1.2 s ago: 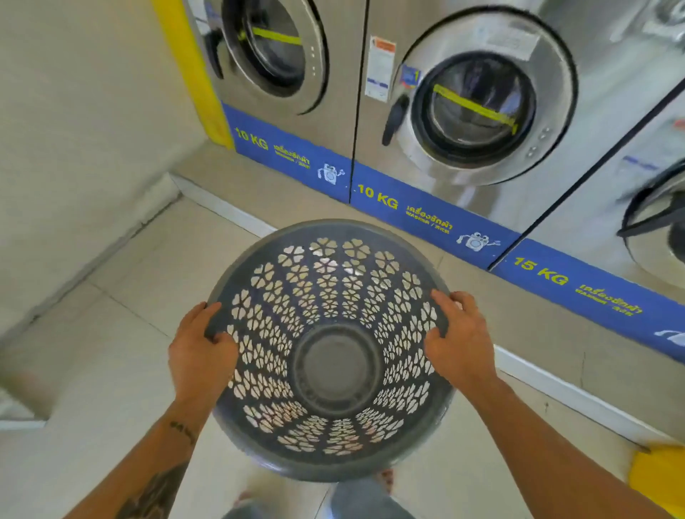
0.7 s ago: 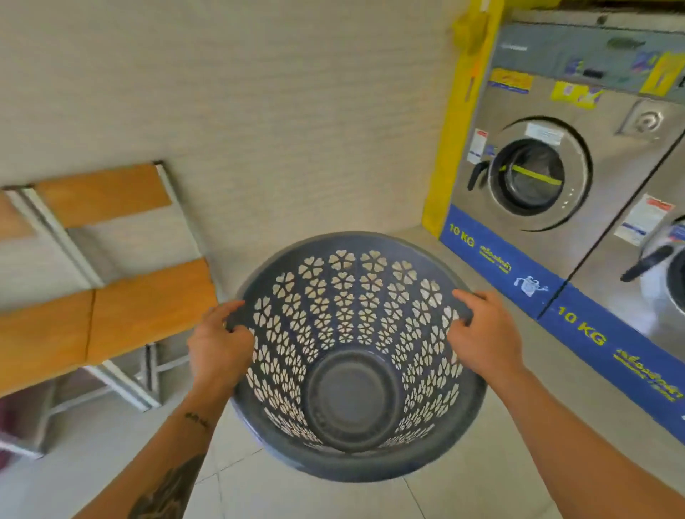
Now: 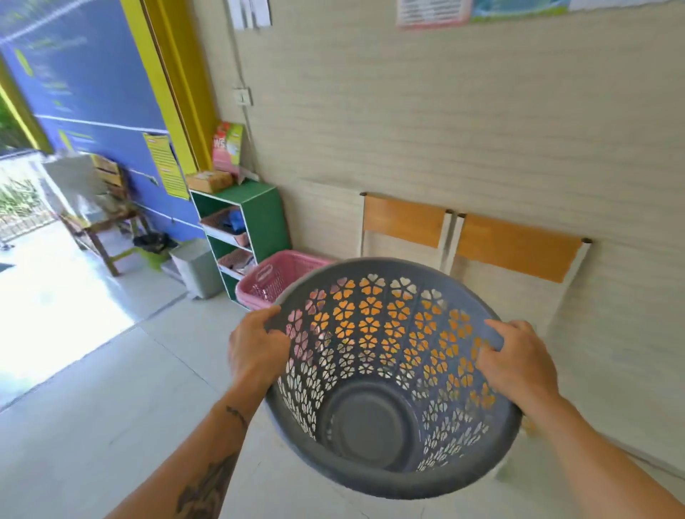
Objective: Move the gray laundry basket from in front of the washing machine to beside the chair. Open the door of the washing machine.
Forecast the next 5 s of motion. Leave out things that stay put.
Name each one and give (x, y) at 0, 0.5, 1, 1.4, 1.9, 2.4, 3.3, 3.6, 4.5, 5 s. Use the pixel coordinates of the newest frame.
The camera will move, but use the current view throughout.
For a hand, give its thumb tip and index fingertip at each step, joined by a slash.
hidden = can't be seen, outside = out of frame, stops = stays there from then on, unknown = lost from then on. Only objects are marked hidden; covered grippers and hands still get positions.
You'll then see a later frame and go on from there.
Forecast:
gray plastic laundry basket: (387, 377) (315, 278) (268, 226) (273, 212) (275, 228) (281, 260) (281, 261) (281, 261) hidden hidden
left hand: (274, 338)/(280, 304) (222, 272)/(220, 254) (201, 222)/(202, 208) (221, 202)/(223, 192) (241, 217)/(246, 210) (252, 254)/(260, 244) (274, 229)/(283, 228) (312, 217)/(322, 216) (615, 347)/(648, 360) outside
right hand: (488, 343)/(489, 316) (371, 242)/(368, 229) (324, 209)/(327, 198) (323, 206)/(329, 197) (315, 233)/(327, 226) (312, 266)/(326, 264) (322, 247)/(332, 244) (361, 240)/(376, 235) (672, 476)/outside unknown

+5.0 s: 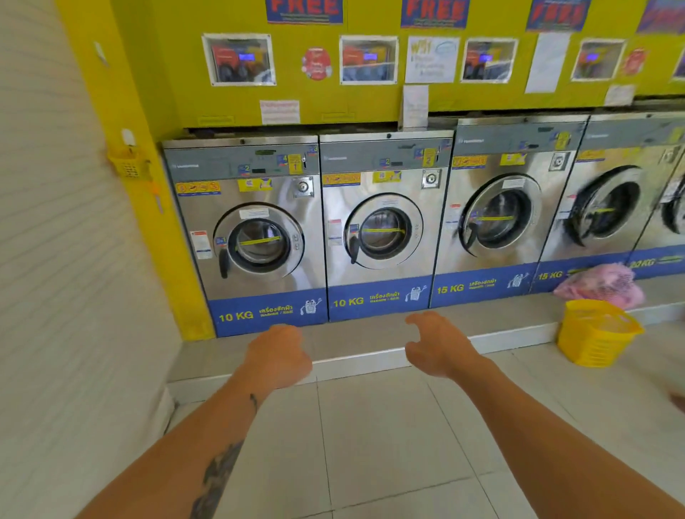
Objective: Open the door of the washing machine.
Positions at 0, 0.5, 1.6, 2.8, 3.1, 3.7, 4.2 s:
round steel washing machine door: (383, 231) (383, 231) (383, 231) (392, 235) (397, 237) (429, 240) (442, 239)
left hand: (296, 354)/(296, 354) (356, 251)/(356, 254) (358, 203)/(359, 204) (358, 229)/(362, 220) (373, 236)/(378, 226) (440, 236)/(446, 232) (458, 234)/(472, 225)
right hand: (411, 344)/(409, 319) (427, 240)/(424, 228) (389, 200)/(387, 195) (373, 245)/(375, 243) (382, 257)/(381, 255) (450, 254)/(447, 254) (476, 242)/(472, 244)

